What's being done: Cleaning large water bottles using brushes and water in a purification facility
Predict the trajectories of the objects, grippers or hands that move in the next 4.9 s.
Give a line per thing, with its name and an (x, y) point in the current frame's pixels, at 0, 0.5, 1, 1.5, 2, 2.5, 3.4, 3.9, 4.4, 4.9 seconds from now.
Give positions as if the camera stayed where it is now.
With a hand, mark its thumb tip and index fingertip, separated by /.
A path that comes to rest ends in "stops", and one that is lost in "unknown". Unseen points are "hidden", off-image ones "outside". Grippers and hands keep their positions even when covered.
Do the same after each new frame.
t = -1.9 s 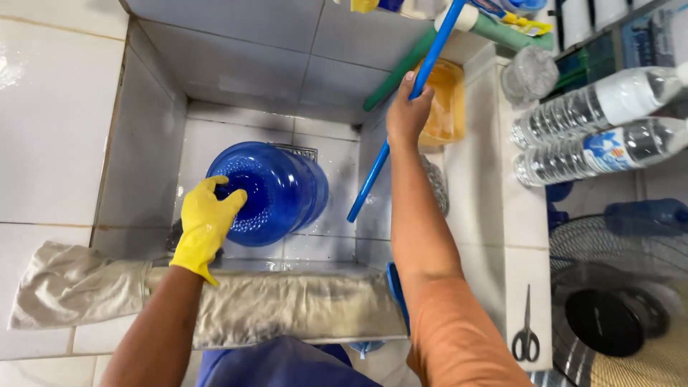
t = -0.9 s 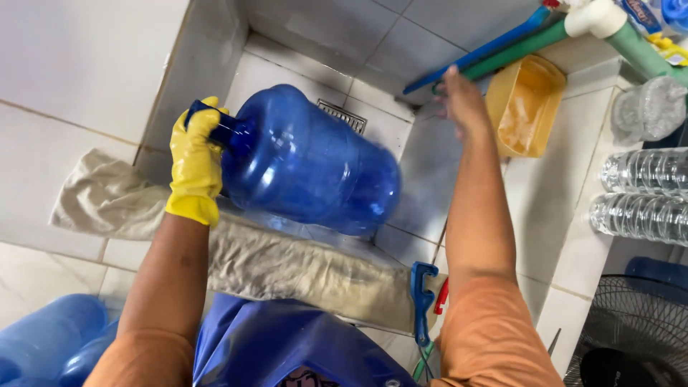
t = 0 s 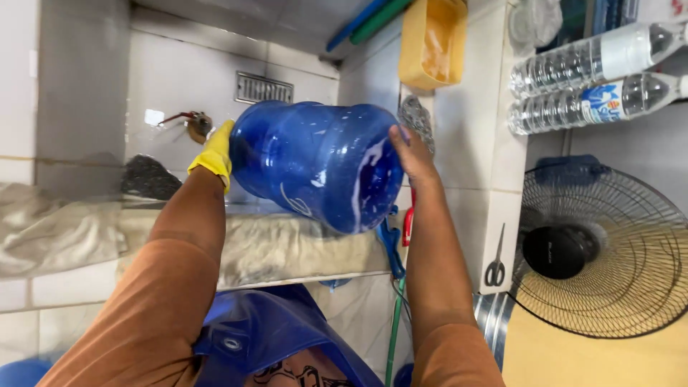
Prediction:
large blue water jug: (317, 164) (335, 162) (347, 160) (374, 160) (372, 156) (357, 173) (363, 164) (366, 165) (349, 181) (351, 166)
silver steel wool scrubber: (417, 124) (417, 124) (419, 113) (449, 59) (403, 127) (345, 126) (363, 174) (361, 193) (336, 144) (361, 109)
left hand: (248, 116)/(233, 128) (263, 147)/(261, 145) (310, 144)/(310, 132) (345, 115)/(350, 117) (365, 97)/(371, 104) (329, 121)/(328, 118) (364, 120)/(353, 110) (364, 119)/(356, 115) (338, 163)/(319, 147) (358, 173)/(313, 132)
right hand: (383, 121)/(391, 123) (373, 119)/(382, 129) (402, 126)/(419, 109) (451, 51)/(462, 34) (406, 112)/(412, 96) (347, 115)/(345, 112) (356, 171)/(371, 148) (350, 195)/(351, 175) (332, 137)/(335, 135) (352, 111)/(360, 113)

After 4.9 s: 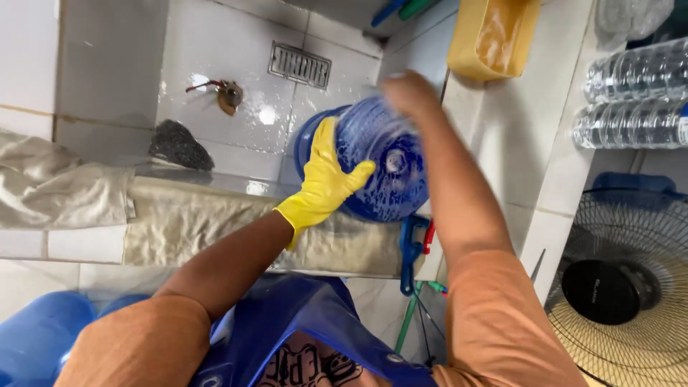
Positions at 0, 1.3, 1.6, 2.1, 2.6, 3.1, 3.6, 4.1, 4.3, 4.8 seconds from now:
large blue water jug: (368, 158) (368, 146) (368, 148) (382, 161) (373, 155) (369, 153) (388, 156) (375, 151) (375, 153) (363, 153)
silver steel wool scrubber: (389, 95) (406, 103) (396, 96) (389, 168) (358, 116) (410, 101) (386, 172) (426, 118) (374, 124) (401, 101)
left hand: (375, 167)/(331, 115) (367, 149)/(335, 102) (367, 160)/(331, 112) (399, 128)/(367, 105) (372, 147)/(341, 103) (360, 151)/(333, 116) (371, 121)/(365, 97) (390, 125)/(376, 89) (373, 162)/(331, 120) (372, 178)/(328, 124)
right hand: (378, 96)/(388, 99) (393, 86)/(383, 89) (383, 85)/(385, 97) (372, 171)/(385, 141) (357, 109)/(352, 100) (403, 90)/(396, 91) (372, 169)/(385, 137) (422, 114)/(420, 100) (327, 124)/(334, 122) (383, 92)/(387, 98)

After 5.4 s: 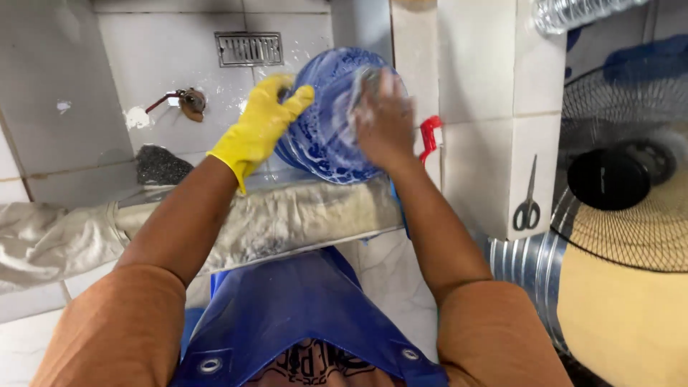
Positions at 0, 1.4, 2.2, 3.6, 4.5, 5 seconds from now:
large blue water jug: (337, 116) (346, 119) (325, 128) (336, 119) (295, 123) (164, 125)
silver steel wool scrubber: (371, 99) (345, 143) (322, 69) (330, 88) (410, 51) (410, 51)
left hand: (313, 94)/(297, 93) (317, 84)/(309, 74) (332, 129)/(276, 99) (328, 122)/(281, 84) (262, 110)/(222, 82) (220, 96)/(134, 48)
right hand: (351, 117)/(356, 88) (325, 135)/(323, 107) (313, 58)/(319, 63) (295, 87)/(296, 87) (343, 73)/(371, 73) (177, 84)/(227, 72)

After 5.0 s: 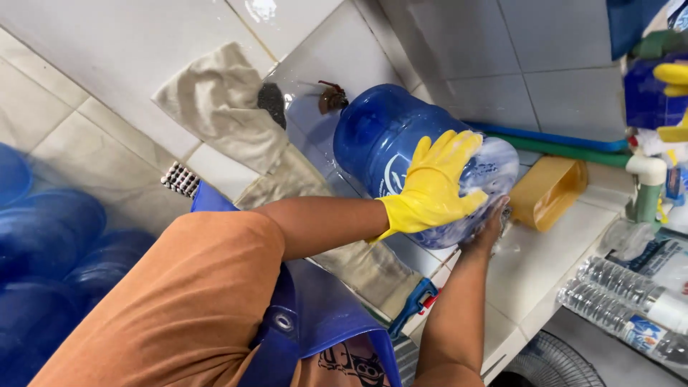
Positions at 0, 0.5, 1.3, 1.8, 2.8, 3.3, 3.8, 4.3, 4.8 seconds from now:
large blue water jug: (419, 161) (405, 127) (460, 108) (472, 139) (452, 96) (441, 104) (420, 135) (424, 144) (461, 99)
left hand: (482, 198)/(480, 139) (458, 139)/(452, 78) (477, 66)/(474, 18) (487, 91)/(483, 44) (476, 85)/(478, 73) (468, 112)/(480, 89) (439, 179)/(431, 171) (454, 193)/(443, 182) (513, 109)/(519, 114)
right hand: (486, 180)/(479, 182) (481, 139)/(472, 151) outside outside (480, 110)/(487, 98) (465, 122)/(474, 107) (461, 114)/(481, 94) (454, 74)/(453, 61) (488, 102)/(480, 93)

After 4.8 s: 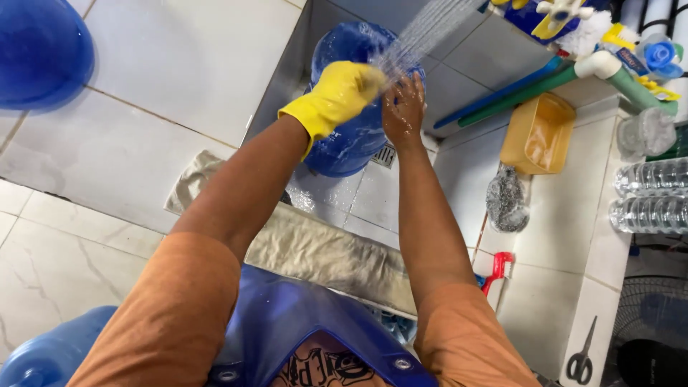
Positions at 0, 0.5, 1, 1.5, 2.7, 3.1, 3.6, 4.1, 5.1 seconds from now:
large blue water jug: (358, 97) (377, 131) (359, 118) (329, 92) (343, 151) (351, 100) (350, 88) (339, 85) (369, 141)
left hand: (377, 79)/(386, 81) (327, 87)/(340, 77) (352, 105)/(361, 101) (314, 66)/(320, 49) (351, 153)/(360, 139) (341, 68)/(340, 79) (343, 69)/(350, 55) (342, 64)/(332, 52) (364, 152)/(359, 132)
right hand: (390, 88)/(387, 87) (413, 151)/(412, 134) (384, 129)/(384, 111) (331, 97)/(337, 75) (333, 94)/(346, 106) (391, 104)/(396, 86) (369, 90)/(382, 68) (339, 103)/(369, 110) (341, 85)/(335, 83)

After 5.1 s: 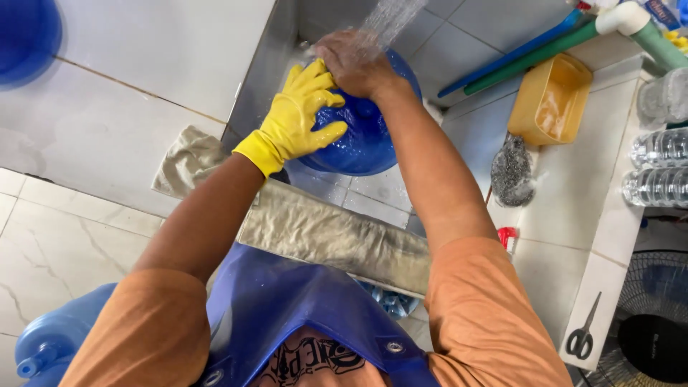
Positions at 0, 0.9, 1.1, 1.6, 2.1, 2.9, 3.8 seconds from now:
large blue water jug: (355, 113) (367, 108) (355, 112) (329, 72) (311, 47) (346, 95) (345, 100)
left hand: (346, 125)/(341, 103) (359, 20)/(365, 18) (329, 37)/(337, 44) (303, 80)/(305, 67) (310, 11)/outside (332, 98)/(325, 68) (352, 75)/(353, 59)
right hand: (322, 49)/(318, 48) (402, 125)/(405, 106) (388, 133)/(389, 112) (337, 72)/(343, 57) (328, 47)/(348, 22) (389, 49)/(378, 61) (352, 56)/(346, 68)

